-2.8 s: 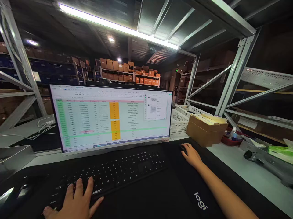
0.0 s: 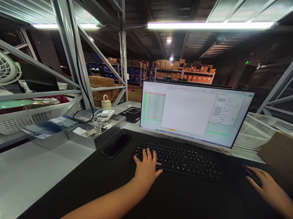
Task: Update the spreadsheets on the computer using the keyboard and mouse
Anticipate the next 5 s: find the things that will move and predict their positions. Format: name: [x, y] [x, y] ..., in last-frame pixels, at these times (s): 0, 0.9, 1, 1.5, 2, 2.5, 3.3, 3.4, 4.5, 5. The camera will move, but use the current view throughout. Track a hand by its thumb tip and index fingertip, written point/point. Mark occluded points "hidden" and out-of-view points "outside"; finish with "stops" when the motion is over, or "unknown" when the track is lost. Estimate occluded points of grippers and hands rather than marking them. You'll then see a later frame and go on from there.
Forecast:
left hand: [161, 169]/[155, 152] [160, 168]/[155, 151] [160, 168]/[155, 151] [159, 168]/[155, 151] [158, 166]/[155, 151] [157, 166]/[155, 151] [157, 166]/[155, 151] [157, 165]/[155, 151] stops

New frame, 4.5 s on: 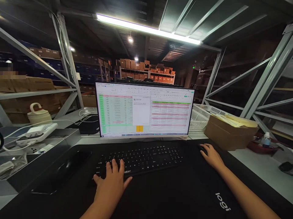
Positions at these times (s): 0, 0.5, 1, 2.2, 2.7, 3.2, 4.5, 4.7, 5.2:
left hand: [126, 174]/[122, 161] [125, 174]/[121, 160] [125, 173]/[121, 160] [131, 183]/[126, 159] unknown

